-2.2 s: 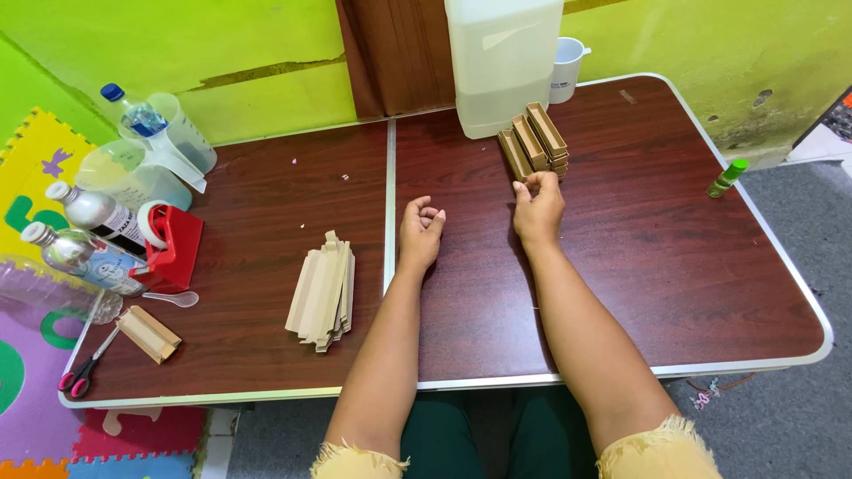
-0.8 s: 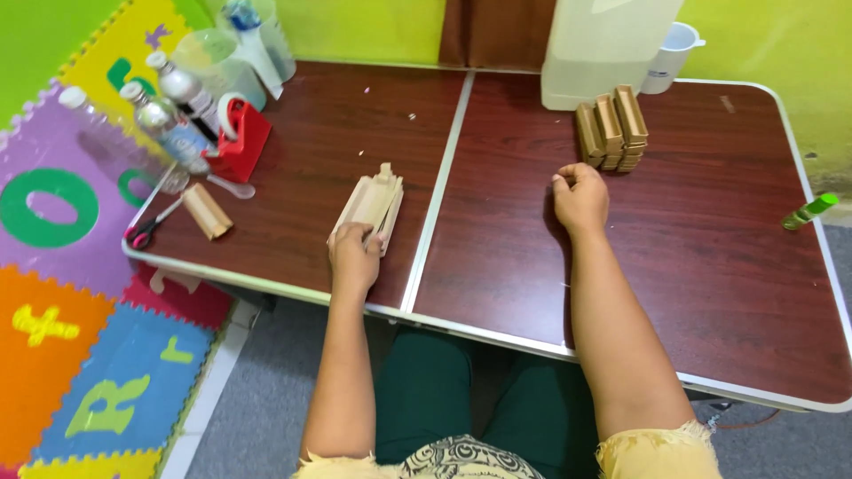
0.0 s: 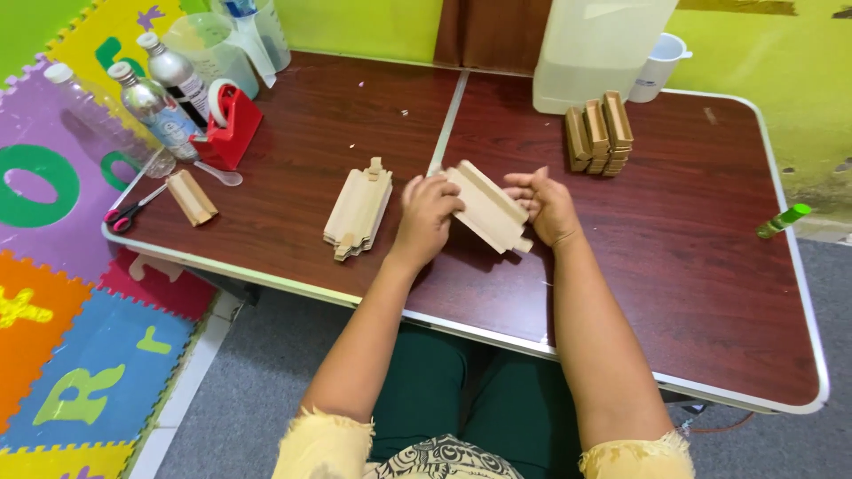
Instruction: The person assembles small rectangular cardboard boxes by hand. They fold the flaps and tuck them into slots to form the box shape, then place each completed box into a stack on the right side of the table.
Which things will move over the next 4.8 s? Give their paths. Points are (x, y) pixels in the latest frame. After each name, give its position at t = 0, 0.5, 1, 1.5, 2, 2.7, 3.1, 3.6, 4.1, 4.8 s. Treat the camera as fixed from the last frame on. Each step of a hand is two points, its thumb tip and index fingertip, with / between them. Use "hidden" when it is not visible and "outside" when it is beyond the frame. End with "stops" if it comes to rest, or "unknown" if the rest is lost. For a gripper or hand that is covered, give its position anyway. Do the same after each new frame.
brown cardboard box blank: (487, 208) (514, 176) (501, 176) (503, 178) (497, 170) (499, 173) (502, 172) (495, 175) (499, 182) (494, 187)
left hand: (451, 208)/(462, 210) (476, 157)/(484, 159) (499, 169)/(497, 170) (498, 168)/(498, 171) (492, 164)/(492, 166) (496, 173)/(500, 172) (498, 177)/(501, 173) (482, 153)/(492, 167) (496, 159)/(499, 176) (502, 167)/(496, 164)
right hand: (534, 171)/(507, 175) (522, 182)/(535, 170) (513, 183)/(515, 173) (517, 184)/(517, 164) (504, 190)/(511, 158) (506, 190)/(509, 160) (507, 190)/(512, 157) (512, 179)/(508, 163) (509, 186)/(511, 164) (508, 180)/(501, 173)

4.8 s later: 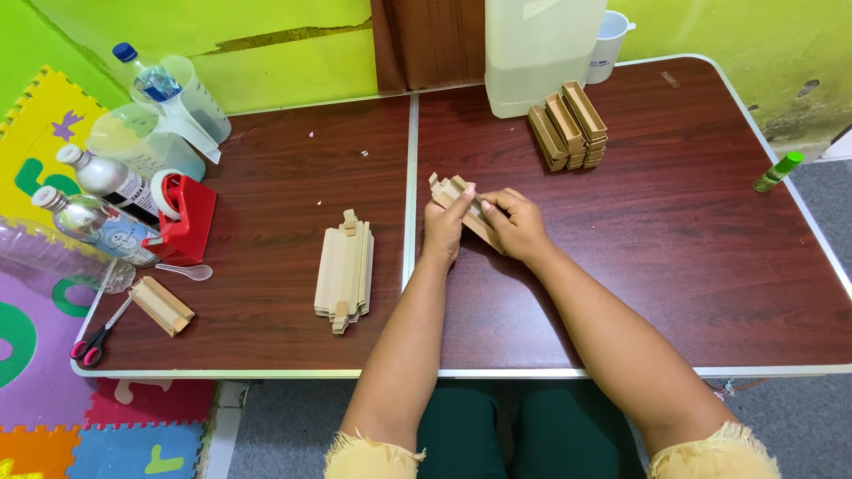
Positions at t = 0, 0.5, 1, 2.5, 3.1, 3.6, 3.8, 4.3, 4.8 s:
brown cardboard box blank: (473, 214) (474, 218) (460, 211) (489, 230) (477, 217) (468, 219) (481, 230) (479, 232) (433, 216)
left hand: (474, 191)/(467, 188) (483, 192)/(470, 186) (466, 190)/(449, 182) (481, 206)/(475, 189) (465, 203)/(460, 188) (461, 190)/(456, 182) (474, 196)/(466, 189) (472, 195)/(465, 193) (414, 184)/(405, 182)
right hand: (484, 203)/(476, 198) (482, 204)/(481, 193) (477, 210)/(481, 214) (492, 197)/(493, 198) (486, 213)/(486, 200) (477, 217)/(471, 211) (480, 211)/(478, 204) (481, 214)/(480, 217) (468, 226)/(467, 231)

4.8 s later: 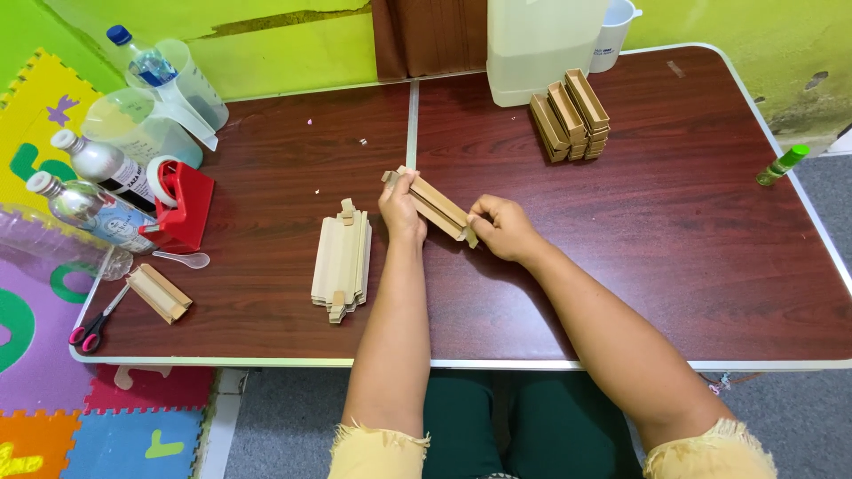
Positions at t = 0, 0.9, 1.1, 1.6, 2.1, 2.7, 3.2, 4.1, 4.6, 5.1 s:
brown cardboard box blank: (435, 206) (469, 193) (470, 194) (455, 192) (453, 193) (460, 200) (466, 198) (456, 198) (470, 218) (452, 208)
left hand: (416, 173)/(407, 170) (457, 185)/(451, 175) (458, 186)/(454, 177) (445, 179)/(447, 179) (455, 174)/(449, 175) (450, 164)/(466, 173) (455, 178)/(457, 180) (447, 163)/(461, 180) (475, 191)/(465, 181) (450, 181)/(439, 176)
right hand: (470, 216)/(469, 221) (491, 191)/(489, 179) (493, 190)/(491, 183) (474, 211)/(468, 198) (470, 211)/(462, 205) (473, 222)/(471, 187) (488, 195)/(479, 182) (473, 213)/(462, 202) (478, 197)/(474, 195) (470, 212)/(465, 220)

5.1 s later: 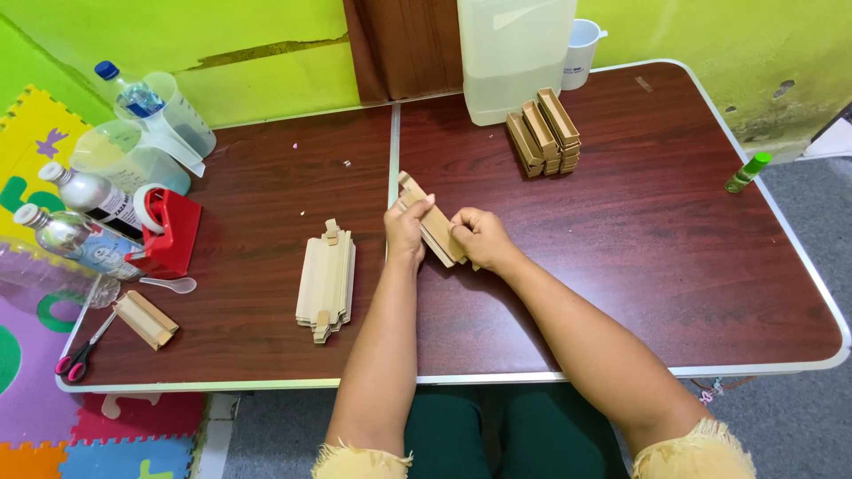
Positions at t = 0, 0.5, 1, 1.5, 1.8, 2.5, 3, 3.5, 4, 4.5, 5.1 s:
brown cardboard box blank: (435, 226) (421, 204) (415, 230) (427, 199) (438, 199) (455, 207) (451, 209) (448, 206) (458, 191) (440, 208) (446, 207)
left hand: (433, 200)/(423, 195) (435, 196)/(427, 191) (397, 191)/(398, 195) (403, 184)/(410, 183) (418, 184)/(425, 190) (443, 202)/(442, 200) (448, 196)/(450, 199) (432, 189)/(429, 199) (461, 202)/(458, 210) (417, 188)/(415, 192) (423, 183)/(420, 185)
right hand: (452, 229)/(447, 237) (453, 230)/(451, 241) (446, 244)/(446, 254) (461, 222)/(456, 211) (450, 234)/(455, 205) (471, 212)/(467, 197) (461, 220)/(454, 214) (449, 220)/(453, 215) (463, 217)/(468, 208) (445, 232)/(448, 221) (459, 220)/(457, 220)

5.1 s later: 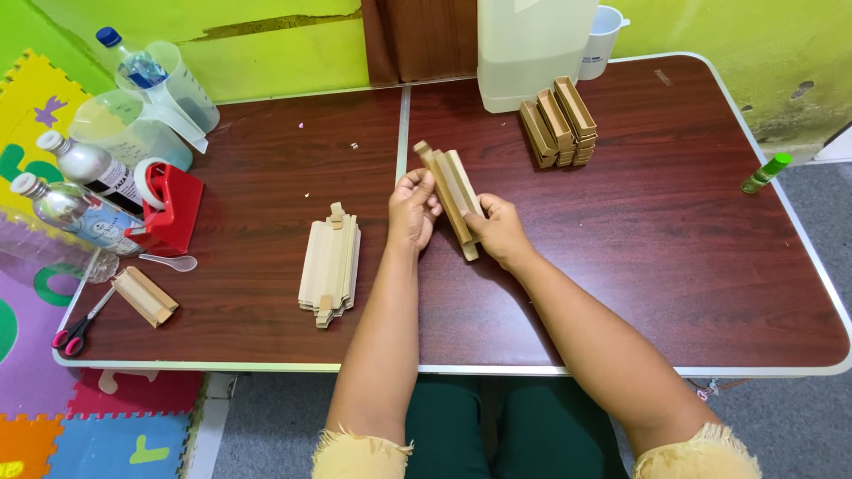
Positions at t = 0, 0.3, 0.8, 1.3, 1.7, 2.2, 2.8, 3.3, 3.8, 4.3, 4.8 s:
brown cardboard box blank: (453, 197) (467, 180) (459, 188) (447, 197) (452, 191) (454, 193) (455, 193) (460, 189) (464, 202) stops
left hand: (430, 171)/(427, 173) (466, 184)/(454, 177) (463, 187)/(459, 193) (419, 173)/(419, 183) (406, 167)/(420, 179) (446, 192)/(444, 184) (444, 188)/(448, 185) (463, 189)/(464, 192) (463, 194)/(465, 196) (470, 186)/(468, 198) (469, 193)/(466, 203)
right hand: (465, 211)/(462, 210) (471, 207)/(470, 200) (474, 202)/(473, 197) (455, 220)/(456, 206) (476, 201)/(470, 191) (473, 194)/(467, 172) (459, 210)/(457, 184) (474, 197)/(467, 177) (469, 201)/(470, 175) (477, 201)/(475, 183) (475, 200)/(476, 193)

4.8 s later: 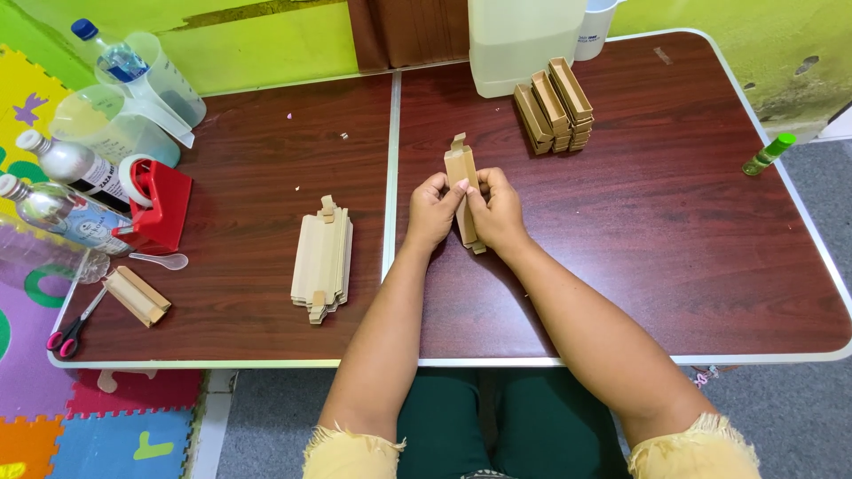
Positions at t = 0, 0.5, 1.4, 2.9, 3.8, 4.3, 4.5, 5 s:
brown cardboard box blank: (465, 193) (453, 188) (441, 190) (442, 181) (431, 193) (440, 197) stops
left hand: (464, 180)/(460, 190) (454, 168)/(451, 180) (438, 166)/(434, 172) (442, 167)/(440, 167) (419, 162)/(421, 169) (432, 162)/(437, 169) (428, 165)/(435, 171) (429, 170)/(438, 166)
right hand: (470, 187)/(470, 180) (460, 197)/(458, 186) (453, 205)/(443, 183) (456, 207)/(449, 191) (446, 218)/(435, 184) (448, 213)/(436, 174) stops

